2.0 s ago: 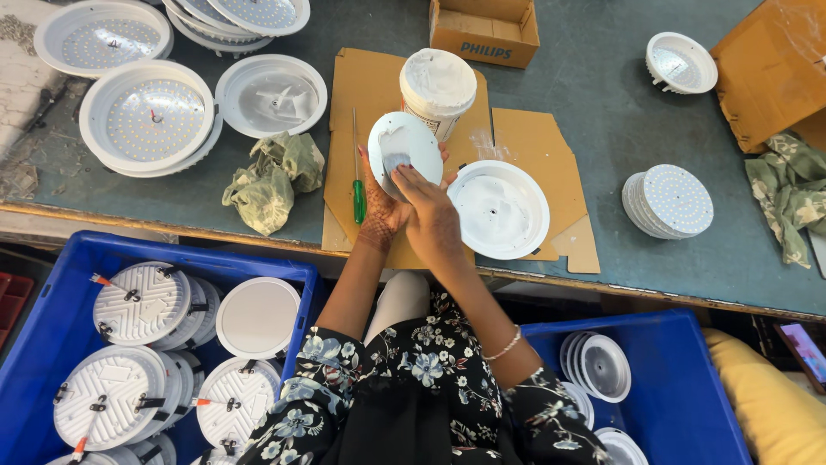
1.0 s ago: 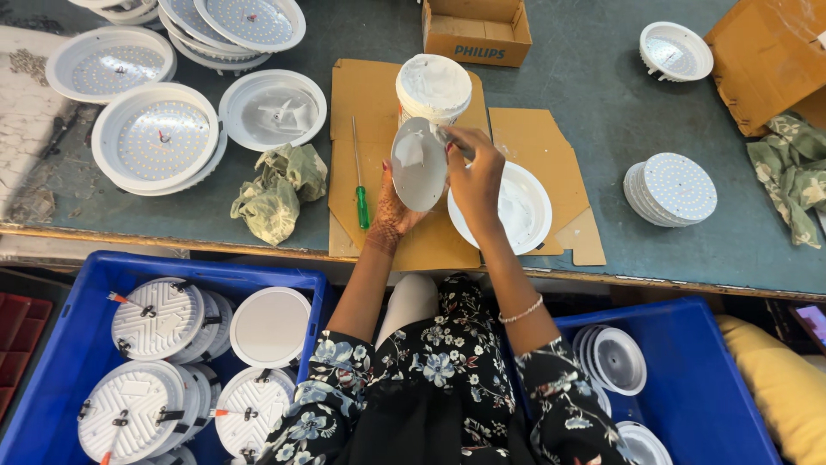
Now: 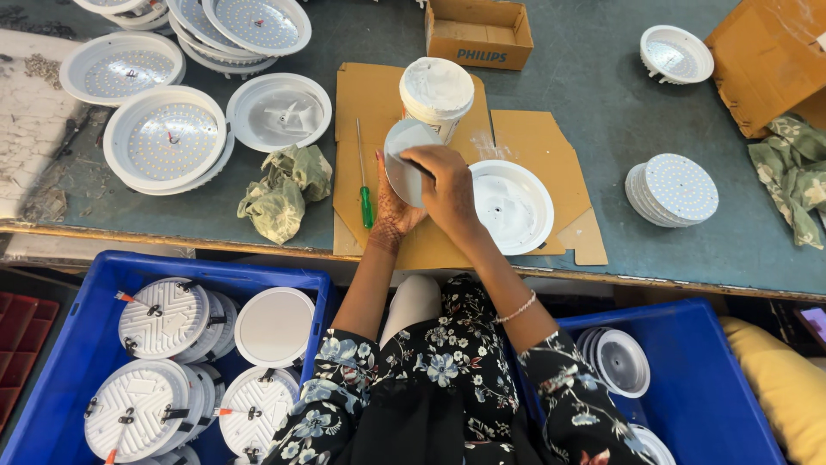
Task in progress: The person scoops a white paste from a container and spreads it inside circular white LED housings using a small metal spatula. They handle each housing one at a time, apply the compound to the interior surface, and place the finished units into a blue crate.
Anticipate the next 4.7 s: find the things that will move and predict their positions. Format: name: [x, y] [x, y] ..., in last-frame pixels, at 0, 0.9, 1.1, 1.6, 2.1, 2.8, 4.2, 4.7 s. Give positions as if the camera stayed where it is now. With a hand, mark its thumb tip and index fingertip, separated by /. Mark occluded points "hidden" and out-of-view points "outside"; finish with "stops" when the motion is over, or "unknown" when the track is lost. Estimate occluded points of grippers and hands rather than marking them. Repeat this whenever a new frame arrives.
small metal spatula: [410, 158] [431, 205] [449, 177] [424, 173] [429, 147] [451, 129] [430, 154] [435, 166]
left hand: [373, 152]/[426, 144] [362, 148]/[425, 137] [360, 148]/[422, 133] [362, 156]/[411, 143] [370, 153]/[409, 139] [391, 154]/[423, 142] [376, 150]/[418, 142] [368, 148]/[409, 138]
right hand: [425, 170]/[409, 154] [442, 206]/[421, 193] [449, 183]/[439, 169] [436, 185]/[428, 164] [438, 158]/[434, 141] [438, 130]/[445, 136] [446, 161]/[431, 143] [447, 184]/[434, 165]

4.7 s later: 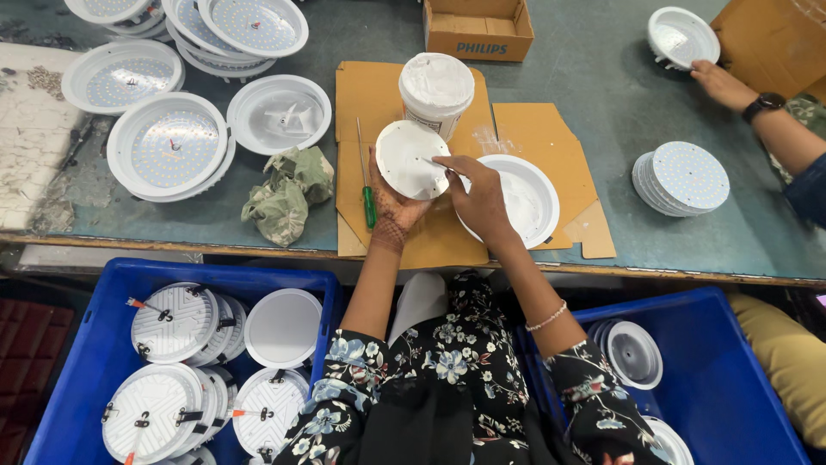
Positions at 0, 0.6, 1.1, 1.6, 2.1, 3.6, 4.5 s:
small metal spatula: [436, 163] [448, 161] [419, 148] [597, 171] [624, 189] [621, 192] [612, 196]
round flat LED board: [413, 159] [415, 159] [413, 161] [419, 156] [523, 177] [622, 30] [622, 30]
left hand: [368, 148]/[409, 135] [368, 148]/[410, 135] [372, 150]/[413, 137] [367, 148]/[429, 127] [557, 216]/[544, 161] [644, 64]/[601, 35] outside
right hand: [449, 181]/[435, 163] [460, 171]/[447, 154] [430, 165]/[418, 136] [597, 178]/[599, 165] [626, 194]/[627, 182] [626, 192]/[623, 184] [615, 195]/[614, 188]

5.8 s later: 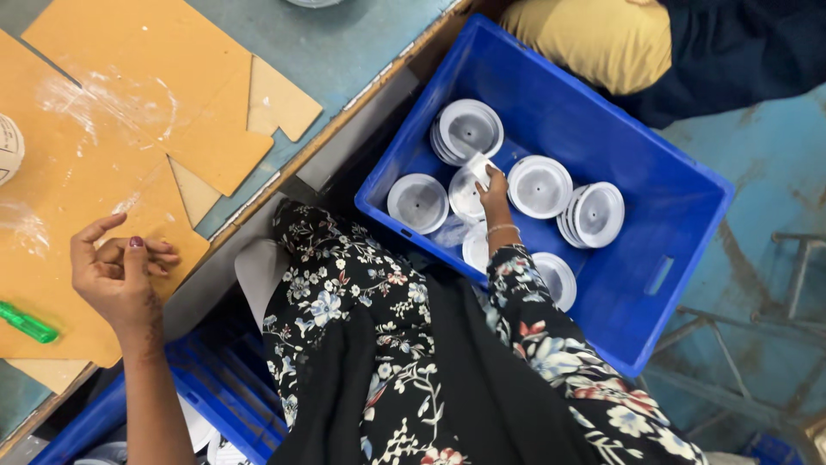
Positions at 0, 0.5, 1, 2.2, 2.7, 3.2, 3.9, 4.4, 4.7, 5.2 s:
small metal spatula: [479, 172] [467, 131] [495, 169] outside outside outside outside outside outside outside
round white LED housing: [471, 130] [468, 124] [491, 151] [123, 176] [124, 176] [124, 177] [126, 176] [125, 178] [129, 174] [133, 172]
left hand: [135, 237]/[124, 224] [135, 226]/[127, 212] [105, 235]/[95, 223] outside outside outside outside outside outside outside
right hand: [488, 152]/[488, 147] [477, 116]/[477, 115] [497, 157]/[499, 156] outside outside outside outside outside outside outside

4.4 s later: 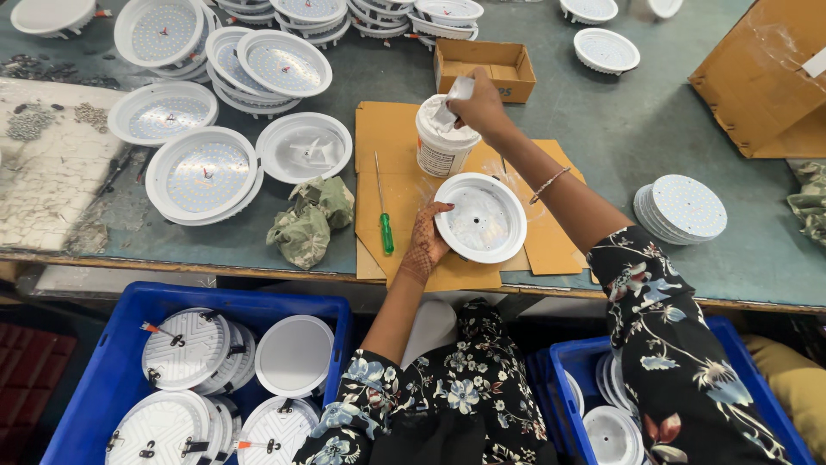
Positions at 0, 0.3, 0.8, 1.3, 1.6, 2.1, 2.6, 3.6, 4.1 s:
small metal spatula: [454, 99] [467, 98] [501, 186] [490, 223] [516, 198] [452, 99] [453, 113] [464, 117] [505, 103]
left hand: [450, 207]/[455, 186] [449, 205]/[455, 191] [439, 189]/[457, 187] stops
right hand: [443, 100]/[461, 76] [461, 99]/[473, 74] [506, 195]/[501, 178] [507, 245]/[489, 228] [518, 207]/[507, 197] [448, 85]/[445, 79] [449, 105]/[442, 92] [467, 117]/[458, 107] [508, 101]/[506, 91]

